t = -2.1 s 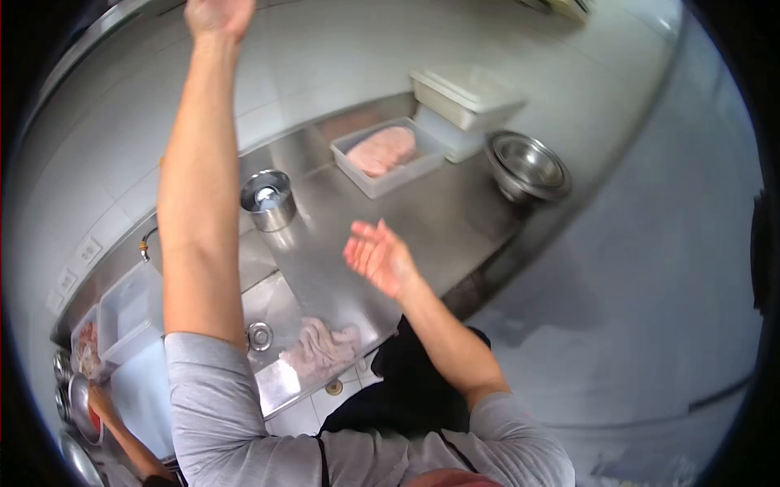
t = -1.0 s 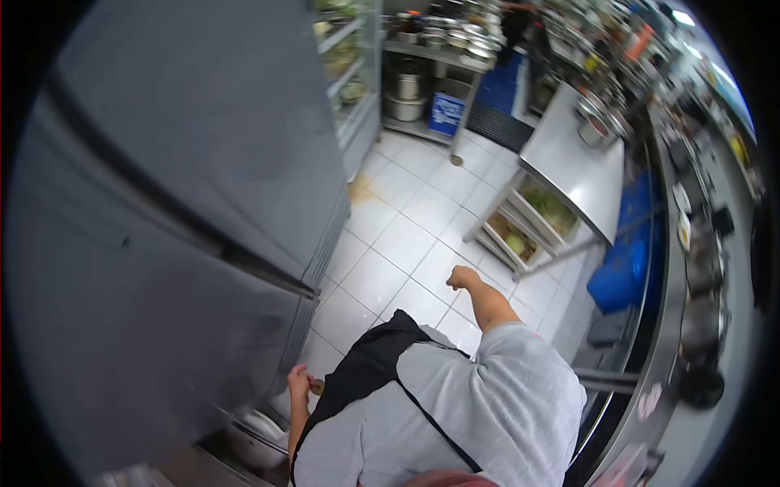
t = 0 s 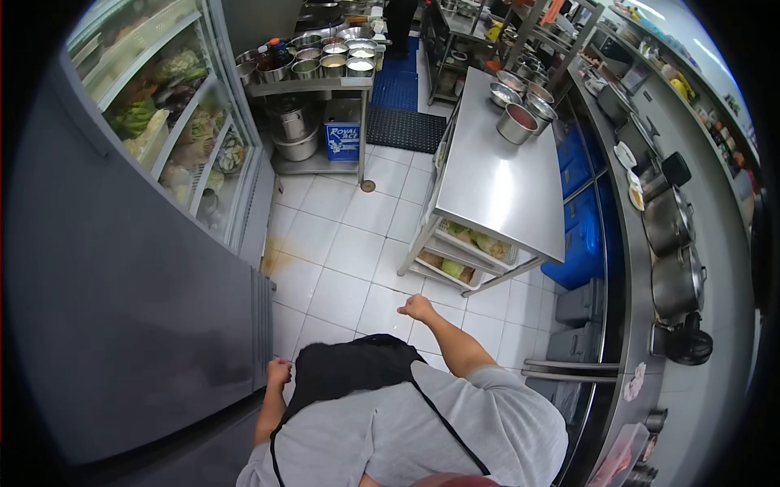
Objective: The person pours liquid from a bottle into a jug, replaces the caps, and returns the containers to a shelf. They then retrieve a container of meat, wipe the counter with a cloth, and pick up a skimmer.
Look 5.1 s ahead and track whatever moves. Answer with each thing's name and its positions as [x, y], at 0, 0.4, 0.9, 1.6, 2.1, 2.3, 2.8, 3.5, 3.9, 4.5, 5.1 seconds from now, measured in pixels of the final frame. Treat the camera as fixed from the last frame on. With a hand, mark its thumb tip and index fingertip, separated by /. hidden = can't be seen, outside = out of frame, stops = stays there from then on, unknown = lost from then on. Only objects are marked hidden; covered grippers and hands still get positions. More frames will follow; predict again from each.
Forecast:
left hand: [290, 365]/[290, 363] [289, 309]/[289, 310] [293, 190]/[296, 189] [404, 98]/[402, 102] [414, 51]/[413, 53] [414, 34]/[412, 37] [418, 22]/[417, 23] [417, 12]/[415, 13] [412, 10]/[411, 11] [414, 15]/[413, 16] [411, 35]/[411, 38]
right hand: [398, 313]/[407, 314] [411, 297]/[418, 299] [392, 227]/[396, 232] [417, 79]/[421, 89] [417, 57]/[424, 64] [419, 57]/[427, 62] [424, 54]/[429, 55] [417, 41]/[421, 45] [423, 36]/[421, 36] [422, 50]/[421, 52] [429, 57]/[432, 60]

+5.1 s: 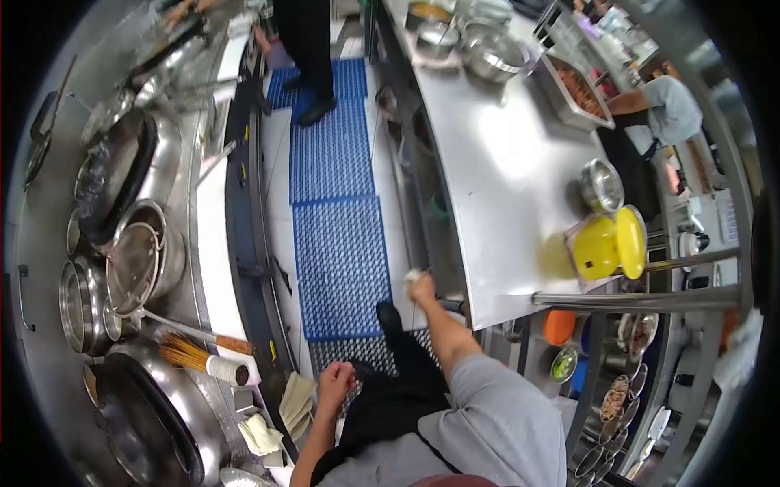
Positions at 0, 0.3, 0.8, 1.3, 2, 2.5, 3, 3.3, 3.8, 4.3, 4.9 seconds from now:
pale yellow wiping cloth: [414, 279] [338, 348] [365, 373] [412, 373] [506, 267] [452, 100] [454, 133] [478, 248] [473, 287] [358, 417] [347, 402]
left hand: [350, 366]/[353, 370] [337, 347]/[333, 336] [339, 378]/[342, 364] [390, 364]/[390, 352] [392, 330]/[386, 304] [354, 324]/[341, 309] [359, 342]/[345, 323] [374, 374]/[362, 353] [358, 398]/[347, 380] [329, 399]/[338, 386] [343, 405]/[325, 389]
right hand: [406, 280]/[414, 277] [339, 332]/[342, 333] [382, 371]/[382, 350] [427, 355]/[431, 349] [468, 248]/[511, 232] [414, 96]/[435, 74] [432, 148]/[430, 114] [457, 258]/[462, 222] [441, 291]/[448, 269] [315, 393]/[335, 387] [345, 384]/[325, 386]

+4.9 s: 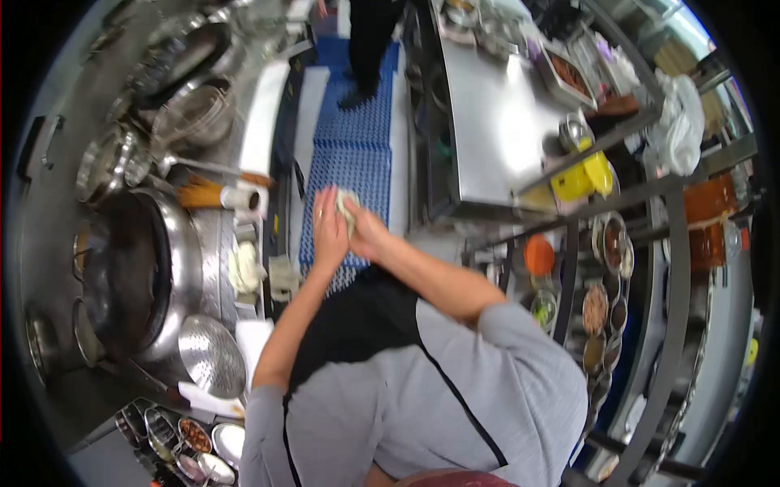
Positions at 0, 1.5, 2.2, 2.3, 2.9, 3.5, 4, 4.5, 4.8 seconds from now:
perforated steel skimmer: [213, 359] [213, 359] [213, 359] [213, 359] [213, 359] [213, 359] [213, 359] [218, 364] [191, 380]
left hand: [342, 215]/[332, 191] [288, 286]/[281, 295] [300, 272]/[306, 262] [296, 275]/[301, 266] [284, 277]/[292, 264] [333, 342]/[327, 342] [331, 431]/[331, 422] [283, 427]/[283, 419] [268, 397]/[266, 396]
right hand: [348, 196]/[329, 202] [335, 222]/[341, 227] [304, 256]/[303, 259] [303, 248]/[304, 252] [309, 287]/[298, 283] [368, 246]/[374, 243] [372, 238]/[374, 234] [374, 256]/[380, 255] [402, 239]/[407, 240]

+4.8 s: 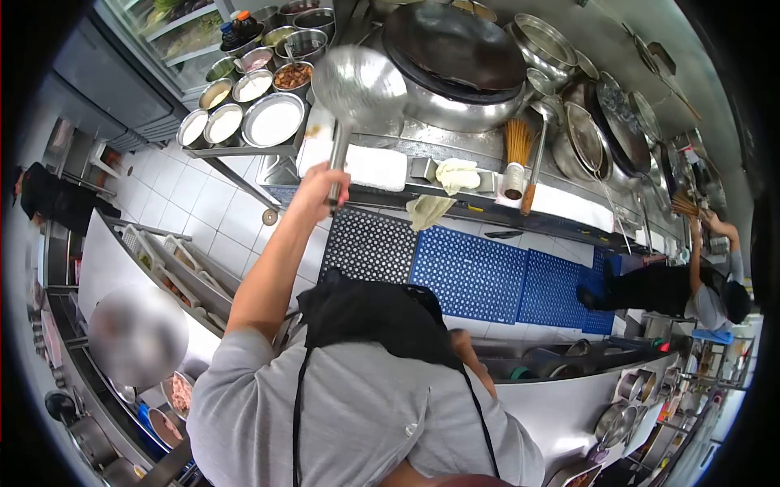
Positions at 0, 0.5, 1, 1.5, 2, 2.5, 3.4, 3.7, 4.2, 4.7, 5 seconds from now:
perforated steel skimmer: [357, 93] [351, 47] [361, 68] [368, 124] [375, 116] stops
left hand: [348, 171]/[346, 168] [365, 120]/[334, 96] [346, 151]/[330, 130] [282, 163]/[301, 174] [287, 286]/[284, 293] [321, 237]/[316, 247] [334, 233]/[335, 233] [385, 244]/[391, 243] [491, 296]/[488, 293] [513, 335]/[539, 340] [544, 316]/[559, 310]
right hand: [447, 329]/[446, 333] [436, 321]/[431, 320] [440, 321]/[438, 320] [432, 300]/[427, 299] [427, 310]/[429, 311] [413, 295]/[414, 295] [419, 333]/[417, 335] [432, 334]/[429, 333] [481, 330]/[471, 326] [523, 348]/[522, 315] [542, 325]/[539, 308]

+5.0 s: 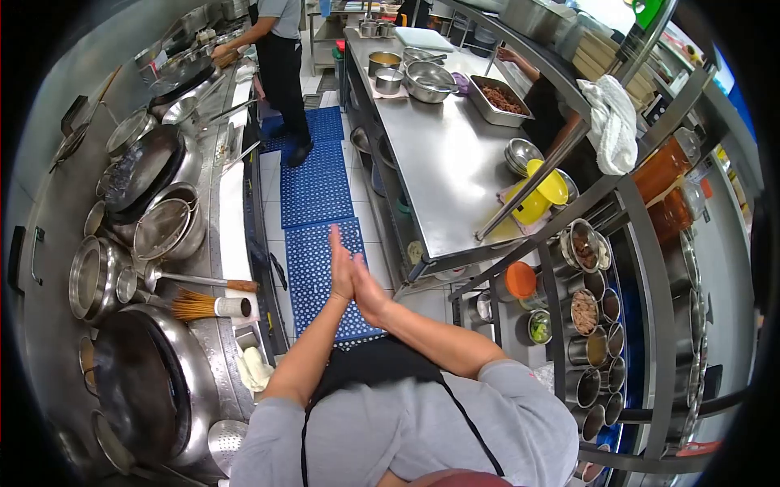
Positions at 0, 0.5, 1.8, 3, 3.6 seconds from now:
left hand: [350, 252]/[337, 229] [396, 265]/[384, 239] [384, 273]/[389, 283] [343, 322]/[336, 323] [337, 271]/[335, 272]
right hand: [360, 256]/[343, 253] [393, 227]/[369, 233] [384, 268]/[373, 280] [416, 334]/[415, 332] [383, 229]/[386, 234]

